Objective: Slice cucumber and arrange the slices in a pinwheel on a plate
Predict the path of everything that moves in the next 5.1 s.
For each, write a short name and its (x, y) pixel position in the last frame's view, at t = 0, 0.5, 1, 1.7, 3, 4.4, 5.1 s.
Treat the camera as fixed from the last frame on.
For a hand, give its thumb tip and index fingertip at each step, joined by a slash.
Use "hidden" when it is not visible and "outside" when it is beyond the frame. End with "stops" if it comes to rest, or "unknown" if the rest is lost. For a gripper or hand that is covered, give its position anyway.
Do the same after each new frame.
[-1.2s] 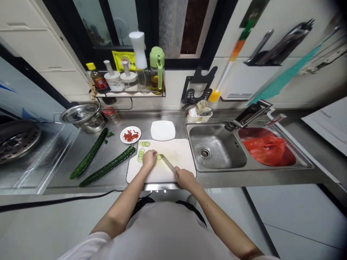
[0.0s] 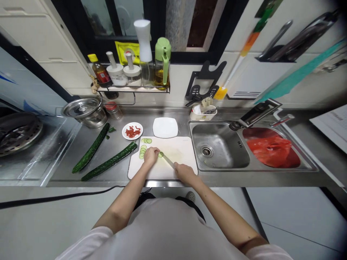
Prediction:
kitchen knife: (170, 162) (169, 161) (169, 162) (169, 162) (169, 162) (176, 155) (175, 154)
cucumber slice: (161, 155) (161, 154) (161, 154) (161, 154) (161, 154) (160, 156) (142, 159)
left hand: (156, 152)/(159, 151) (156, 154)/(159, 152) (157, 155)/(158, 153) (157, 154)/(158, 152) (157, 154)/(159, 153) (158, 156)/(159, 155) (139, 159)/(139, 157)
right hand: (177, 169)/(175, 168) (177, 169)/(175, 168) (177, 169)/(175, 168) (177, 169)/(174, 168) (177, 171)/(175, 169) (181, 162)/(182, 161) (180, 162)/(180, 161)

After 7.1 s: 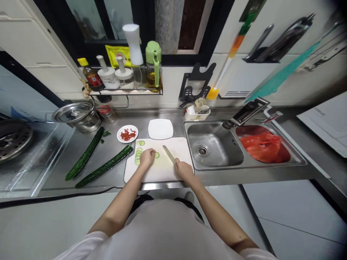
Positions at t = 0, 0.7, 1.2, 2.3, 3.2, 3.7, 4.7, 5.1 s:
kitchen knife: (170, 156) (165, 163) (165, 163) (165, 163) (165, 163) (165, 163) (176, 160) (175, 158)
cucumber slice: (157, 155) (157, 155) (157, 155) (156, 155) (157, 156) (157, 156) (157, 158) (149, 161)
left hand: (152, 153)/(155, 152) (152, 153)/(154, 153) (152, 155)/(153, 154) (152, 155)/(153, 153) (154, 156)/(155, 155) (154, 156)/(155, 154) (155, 159)/(156, 157) (146, 162)/(146, 161)
right hand: (176, 164)/(176, 164) (173, 170)/(172, 170) (174, 171)/(171, 169) (173, 171)/(170, 170) (173, 172)/(170, 170) (173, 172)/(170, 170) (182, 168)/(182, 167) (180, 166)/(180, 165)

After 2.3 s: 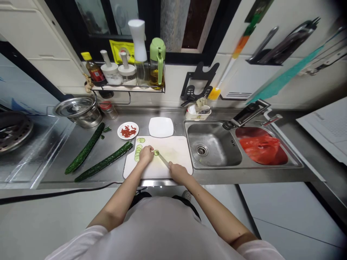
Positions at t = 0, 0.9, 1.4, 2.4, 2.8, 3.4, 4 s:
kitchen knife: (164, 160) (164, 161) (164, 160) (175, 158) (174, 156) stops
cucumber slice: (156, 152) (157, 153) (157, 153) (156, 156) (148, 158) (137, 160) hidden
left hand: (152, 152)/(153, 151) (154, 153)/(155, 152) (154, 153)/(155, 152) (155, 156)/(155, 154) (146, 159)/(146, 158) (134, 160)/(134, 160) (141, 144)/(140, 140)
right hand: (172, 169)/(170, 167) (172, 170)/(169, 168) (172, 169)/(169, 168) (181, 166)/(181, 165) (179, 164)/(179, 163) stops

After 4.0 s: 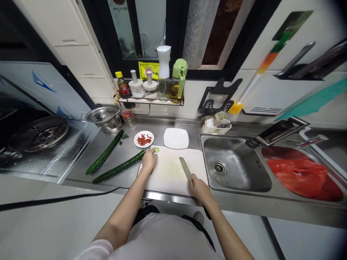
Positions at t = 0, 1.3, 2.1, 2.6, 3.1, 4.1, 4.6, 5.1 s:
kitchen knife: (186, 170) (183, 173) (179, 176) (178, 175) (178, 174) (179, 175) stops
cucumber slice: (156, 149) (170, 165) stops
left hand: (155, 155)/(155, 150) (167, 162)/(168, 162) (166, 162)/(168, 163) (166, 163)/(167, 163) (166, 162)/(167, 163) (167, 165)/(169, 164) stops
right hand: (191, 180)/(191, 180) (191, 184)/(189, 183) (187, 186)/(185, 185) (187, 186)/(184, 184) (186, 185)/(183, 183) (188, 188)/(185, 186) stops

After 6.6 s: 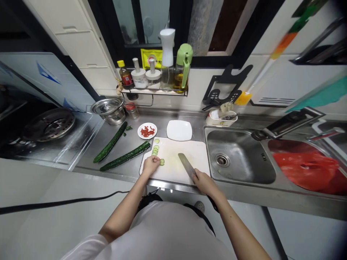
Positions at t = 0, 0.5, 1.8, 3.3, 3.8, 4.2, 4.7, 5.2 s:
kitchen knife: (188, 166) (187, 167) (186, 163) (182, 166) stops
cucumber slice: (162, 162) (152, 162) stops
cucumber slice: (157, 141) (157, 141) (157, 137) (173, 154) stops
left hand: (159, 162)/(159, 160) (150, 162)/(149, 161) (157, 139)/(159, 137) (168, 154)/(171, 153) (169, 153)/(171, 154) (170, 156)/(171, 154) stops
right hand: (194, 175)/(194, 175) (193, 175)/(193, 175) (193, 172)/(192, 173) (190, 175)/(189, 175) stops

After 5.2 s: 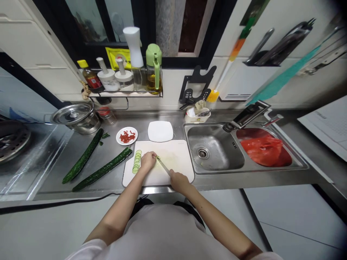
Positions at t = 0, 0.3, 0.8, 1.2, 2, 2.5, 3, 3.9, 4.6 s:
kitchen knife: (164, 166) (164, 166) (164, 166) (164, 166) (163, 165) (163, 165) (164, 166) (179, 159) (183, 152)
cucumber slice: (158, 157) (158, 158) (158, 158) (158, 158) (157, 158) (157, 158) (157, 158) (157, 158) (138, 168)
left hand: (153, 159)/(156, 157) (153, 158)/(156, 157) (153, 158)/(156, 157) (152, 158)/(156, 157) (152, 158)/(156, 157) (152, 158)/(156, 156) (153, 158)/(155, 157) (154, 159)/(155, 157) (138, 168)/(137, 168)
right hand: (173, 178)/(171, 176) (173, 177)/(170, 175) (173, 177)/(170, 175) (173, 177)/(171, 175) (172, 176)/(170, 174) (173, 176)/(170, 174) (172, 176)/(170, 174) (182, 165)/(183, 166) (185, 155)/(189, 155)

